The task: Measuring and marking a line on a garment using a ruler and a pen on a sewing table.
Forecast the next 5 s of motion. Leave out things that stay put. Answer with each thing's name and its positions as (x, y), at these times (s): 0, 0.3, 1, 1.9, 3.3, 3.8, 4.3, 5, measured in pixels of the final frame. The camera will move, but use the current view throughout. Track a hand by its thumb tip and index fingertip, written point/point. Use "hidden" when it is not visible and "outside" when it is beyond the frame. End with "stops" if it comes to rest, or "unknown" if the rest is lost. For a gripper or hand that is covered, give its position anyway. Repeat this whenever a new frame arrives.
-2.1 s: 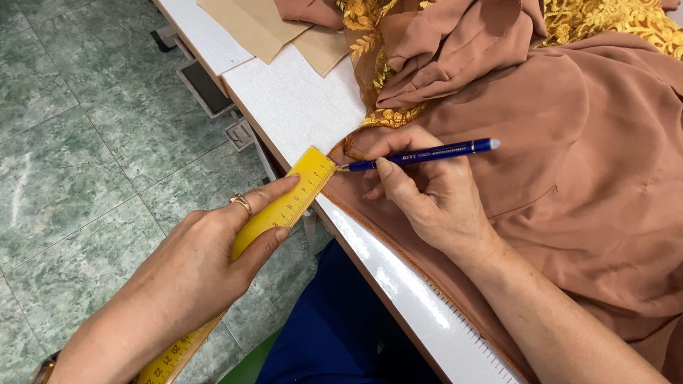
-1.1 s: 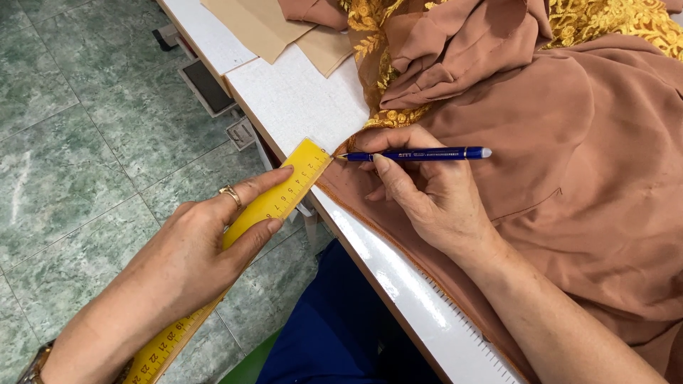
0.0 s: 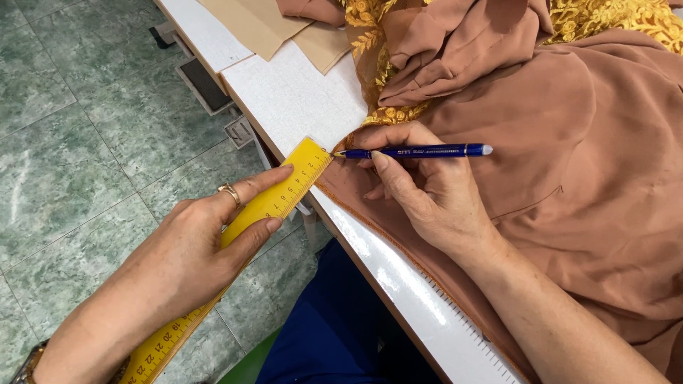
yellow ruler: (258, 214) (259, 215) (259, 214) (257, 215) (77, 367) (23, 350) (340, 155) (430, 225)
blue pen: (413, 151) (413, 152) (411, 151) (409, 159) outside outside outside outside
brown garment with gold lace: (539, 138) (539, 138) (539, 138) (539, 138) (539, 138) (539, 138) (558, 156) (599, 201)
left hand: (276, 223)/(296, 165) (278, 223)/(296, 165) (279, 224)/(295, 165) (275, 224)/(293, 165) outside (112, 284)/(113, 237) (357, 175)/(365, 160) (449, 265)/(453, 237)
right hand: (375, 159)/(360, 143) (375, 159)/(360, 143) (376, 157)/(359, 143) (370, 166)/(360, 158) outside outside outside/(519, 377) outside

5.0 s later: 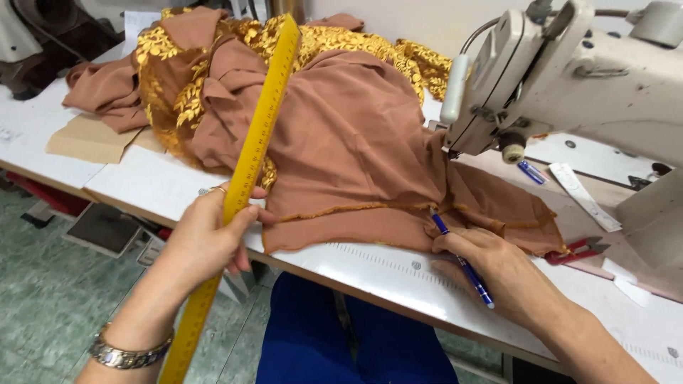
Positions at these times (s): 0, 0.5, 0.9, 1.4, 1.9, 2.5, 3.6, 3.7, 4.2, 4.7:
yellow ruler: (238, 192) (241, 173) (251, 195) (211, 178) (230, 194) (277, 199) (276, 220) stops
blue pen: (462, 259) (367, 216) (398, 208) (405, 217) (426, 194) (434, 192) (420, 191) (420, 191) (419, 194) (400, 215)
brown garment with gold lace: (336, 139) (331, 138) (329, 128) (323, 125) stops
left hand: (258, 206)/(264, 195) (257, 190)/(262, 184) (276, 203)/(277, 196) (210, 206)/(216, 197) (209, 221)/(222, 203) (243, 219)/(277, 181) (250, 232)/(276, 201) stops
right hand: (433, 266)/(434, 255) (362, 226)/(344, 210) (383, 226)/(369, 206) (388, 227)/(376, 213) (403, 193)/(394, 181) (418, 183)/(417, 183) (408, 183)/(406, 187) (409, 183)/(408, 187) (406, 187)/(408, 192) (384, 207)/(381, 215)

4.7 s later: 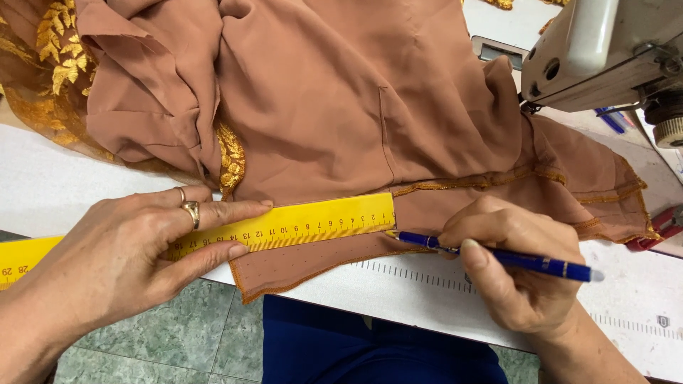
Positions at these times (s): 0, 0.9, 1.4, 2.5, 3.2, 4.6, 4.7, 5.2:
blue pen: (493, 255) (459, 265) (448, 271) (479, 255) (450, 261) (418, 270) (427, 269) (453, 225)
left hand: (234, 253)/(266, 196) (233, 253)/(262, 203) (234, 254)/(253, 212) (234, 255)/(244, 219) (234, 260)/(260, 207) (234, 265)/(263, 206) (234, 264)/(262, 206) (230, 265)/(256, 206)
right hand: (467, 244)/(448, 241) (433, 259)/(417, 253) (420, 266)/(404, 257) (445, 247)/(439, 241) (428, 260)/(417, 249) (397, 274)/(387, 260) (403, 271)/(395, 258) (427, 218)/(417, 209)

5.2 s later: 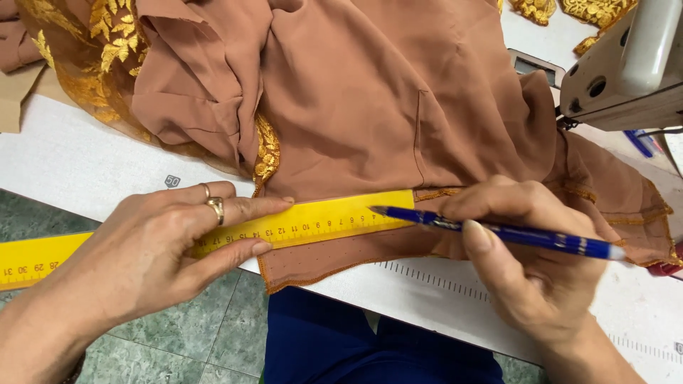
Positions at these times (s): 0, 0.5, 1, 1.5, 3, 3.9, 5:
yellow ruler: (288, 225) (269, 229) (267, 232) stops
blue pen: (495, 230) (476, 233) (471, 236) (460, 250) (452, 261) (431, 262) (431, 258)
left hand: (256, 254)/(286, 197) (236, 251)/(268, 197) (235, 254)/(264, 201) (232, 256)/(263, 202) stops
right hand: (470, 222)/(457, 212) (452, 227)/(443, 215) (445, 228)/(436, 221) (429, 246)/(421, 237) (423, 255)/(416, 248) (406, 264)/(397, 251) (405, 257)/(402, 249)

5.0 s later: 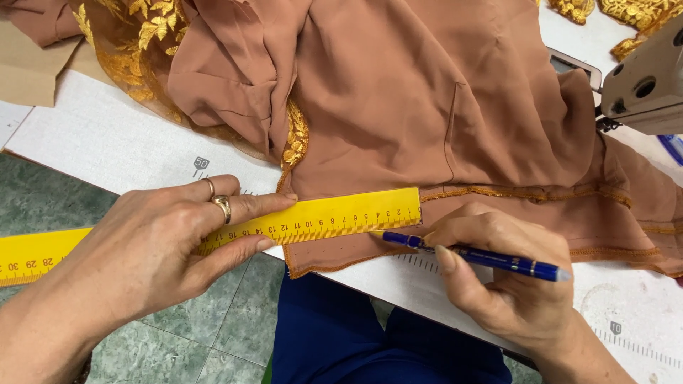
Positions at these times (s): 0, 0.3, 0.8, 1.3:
yellow ruler: (292, 222) (291, 223) (271, 225) (271, 227)
blue pen: (467, 254) (493, 244) (478, 234) (478, 229)
left hand: (259, 246)/(289, 192) (257, 247)/(288, 190) (241, 251)/(270, 191) (241, 249)/(274, 193)
right hand: (442, 250)/(435, 243) (464, 238)/(460, 228) (449, 228)/(447, 220) (460, 229)/(447, 215)

